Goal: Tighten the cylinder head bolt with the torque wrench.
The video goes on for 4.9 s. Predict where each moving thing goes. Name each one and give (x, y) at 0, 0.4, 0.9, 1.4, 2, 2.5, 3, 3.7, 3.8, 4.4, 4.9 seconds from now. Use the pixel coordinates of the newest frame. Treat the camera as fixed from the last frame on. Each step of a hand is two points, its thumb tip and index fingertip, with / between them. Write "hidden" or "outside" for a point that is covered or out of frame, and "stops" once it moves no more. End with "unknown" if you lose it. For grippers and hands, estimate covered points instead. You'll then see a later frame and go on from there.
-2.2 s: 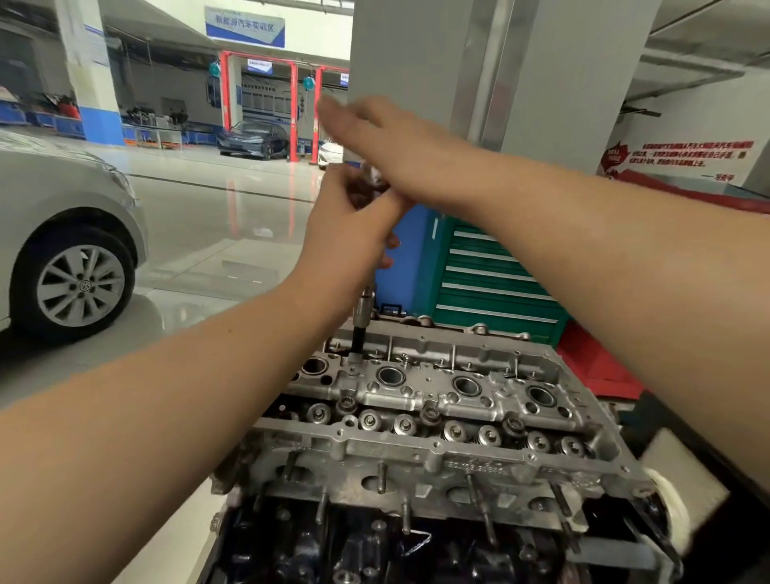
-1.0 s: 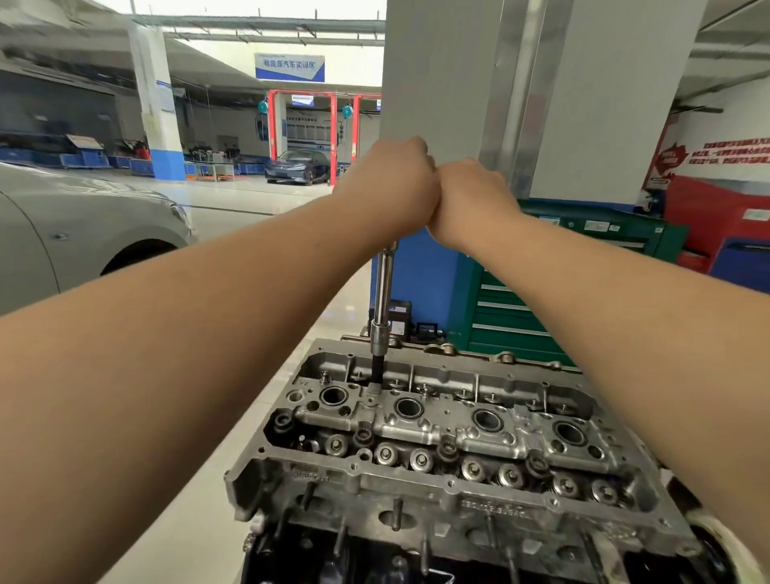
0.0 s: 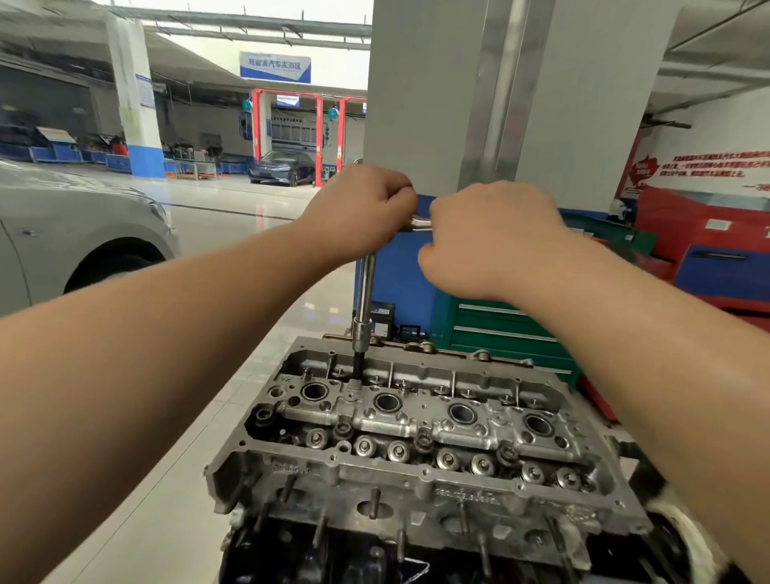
left hand: (405, 192)/(395, 226) (397, 191)/(380, 230) (397, 186)/(378, 224) (390, 183)/(372, 215) (395, 185)/(382, 222) (388, 186)/(376, 212) (394, 185)/(377, 228) (402, 189)/(394, 232) (395, 185)/(386, 230) (393, 190)/(374, 229) (393, 184)/(376, 220)
right hand: (439, 227)/(455, 238) (444, 223)/(446, 232) (434, 229)/(431, 237) (412, 223)/(401, 230) (417, 223)/(409, 231) (410, 221)/(406, 231) (426, 219)/(431, 227) (431, 227)/(432, 234) (425, 226)/(425, 231) (419, 224)/(424, 234) (421, 228)/(418, 237)

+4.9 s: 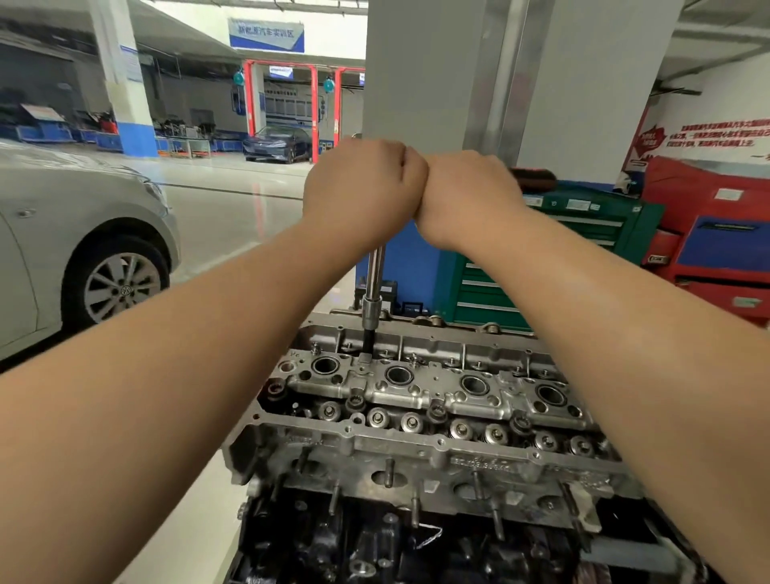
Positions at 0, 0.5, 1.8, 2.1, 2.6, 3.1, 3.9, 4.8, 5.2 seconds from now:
ratchet torque wrench with red-black handle and socket extension: (384, 211) (380, 209) (383, 210) (386, 206) (385, 209) (387, 195) (549, 201) (599, 200) (589, 199)
left hand: (403, 147)/(386, 187) (392, 147)/(381, 184) (404, 152)/(395, 199) (396, 168)/(397, 181) (395, 171)/(391, 178) (404, 248)/(389, 273) (570, 268)/(535, 302) (621, 270)/(580, 309) (611, 267)/(572, 307)
right hand: (432, 195)/(429, 204) (415, 192)/(407, 197) (429, 196)/(429, 203) (415, 202)/(426, 206) (426, 194)/(434, 200) (416, 191)/(423, 190) (596, 202)/(607, 214) (663, 196)/(632, 195) (636, 189)/(606, 186)

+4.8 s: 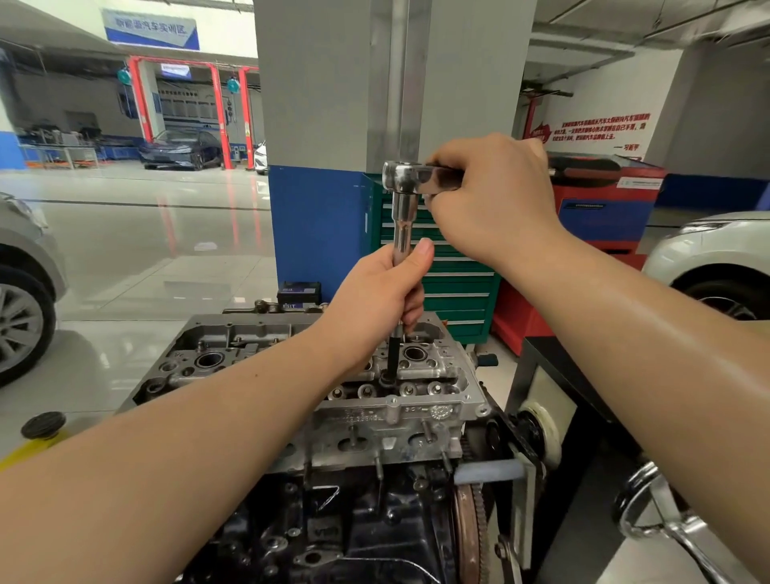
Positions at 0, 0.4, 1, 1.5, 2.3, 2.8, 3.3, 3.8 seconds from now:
ratchet torque wrench with red-black handle and socket extension: (405, 190) (400, 189) (399, 197) (395, 198) (398, 209) (394, 212) stops
left hand: (429, 243)/(407, 277) (423, 242)/(402, 277) (423, 253)/(400, 286) (426, 257)/(402, 285) (434, 257)/(397, 279) (430, 254)/(394, 270) (422, 270)/(398, 280) (403, 272)/(386, 288)
right hand: (447, 184)/(429, 185) (432, 180)/(413, 178) (418, 191)/(402, 185) (351, 152)/(368, 197) (356, 172)/(388, 202) (354, 179)/(383, 198) (352, 174)/(382, 192) (345, 173)/(380, 187)

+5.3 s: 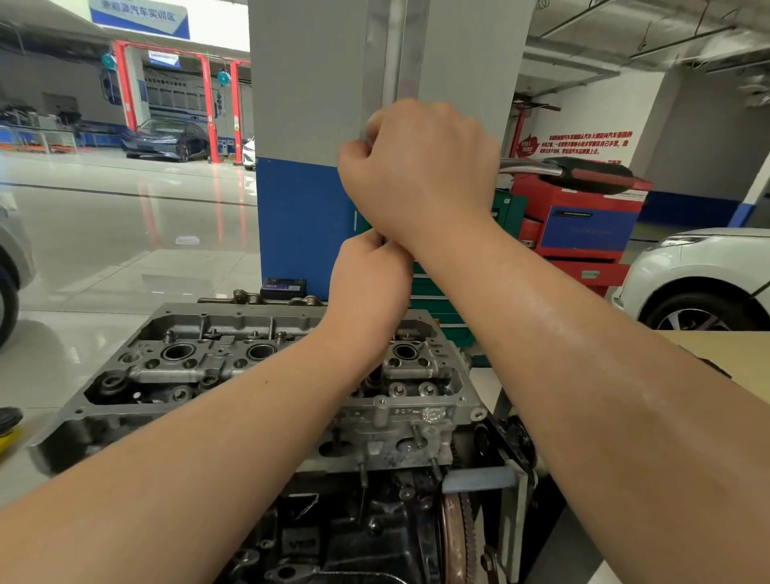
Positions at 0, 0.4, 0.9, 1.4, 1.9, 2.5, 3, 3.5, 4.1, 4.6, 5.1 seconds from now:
ratchet torque wrench with red-black handle and socket extension: (397, 187) (397, 193) (401, 192) (381, 188) (389, 194) (391, 199) (391, 192) (389, 189) (395, 188) stops
left hand: (392, 264)/(385, 272) (422, 249)/(395, 257) (414, 248)/(398, 259) (419, 238)/(383, 262) (423, 248)/(389, 273) (423, 241)/(381, 258) (426, 243)/(392, 264) (403, 262)/(386, 268) (406, 262)/(395, 272) (406, 278)/(399, 287) (410, 272)/(395, 289)
right hand: (372, 139)/(398, 169) (370, 138)/(389, 170) (379, 139)/(395, 172) (342, 130)/(354, 175) (344, 143)/(369, 178) (337, 154)/(368, 181) (351, 161)/(377, 180) (353, 153)/(375, 168) (355, 148)/(384, 172) stops

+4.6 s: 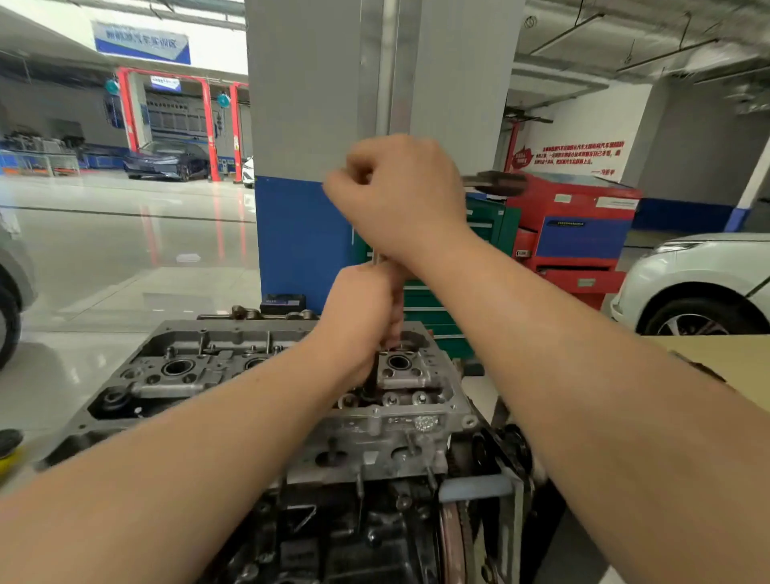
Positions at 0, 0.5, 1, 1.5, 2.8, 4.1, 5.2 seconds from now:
ratchet torque wrench with red-black handle and socket extension: (385, 207) (382, 208) (378, 206) (377, 205) (400, 198) (380, 202) (381, 209)
left hand: (396, 292)/(389, 300) (399, 285)/(384, 302) (376, 290)/(379, 294) (388, 285)/(362, 286) (428, 240)/(402, 250) (415, 233)/(411, 239) (401, 250)/(393, 277)
right hand: (345, 169)/(375, 199) (342, 172)/(370, 197) (344, 172)/(366, 195) (343, 168)/(365, 193) (373, 179)/(387, 205) (372, 180)/(362, 192) (356, 177)/(382, 190)

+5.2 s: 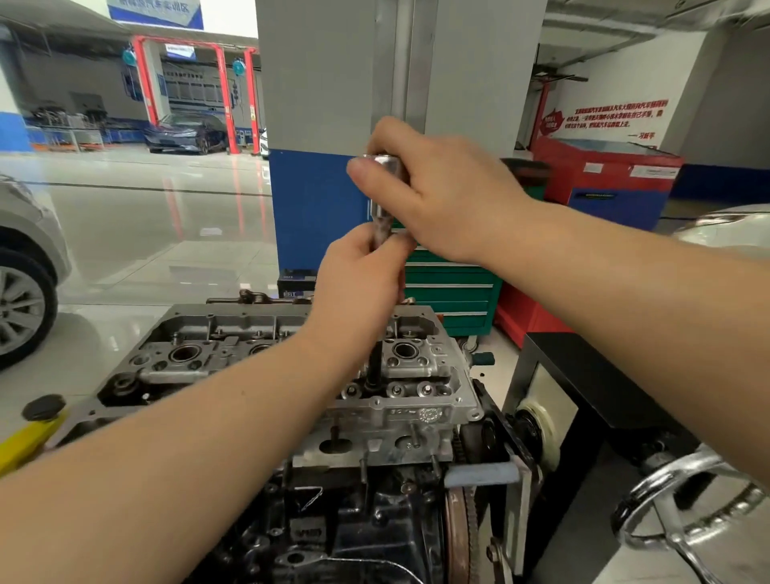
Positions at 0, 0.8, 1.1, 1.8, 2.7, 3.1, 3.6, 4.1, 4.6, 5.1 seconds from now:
left hand: (405, 236)/(396, 265) (390, 274)/(377, 277) (407, 252)/(388, 279) (408, 257)/(395, 287) (413, 278)/(389, 286) (406, 266)/(390, 299) (422, 273)/(389, 293) (416, 252)/(381, 295) (398, 274)/(379, 300) (406, 270)/(393, 297)
right hand: (354, 158)/(384, 171) (339, 146)/(403, 183) (338, 145)/(368, 187) (353, 139)/(400, 187) (336, 158)/(382, 184) (343, 143)/(392, 189) (347, 164)/(357, 193) (338, 160)/(374, 196) (340, 142)/(386, 188) (354, 142)/(402, 187)

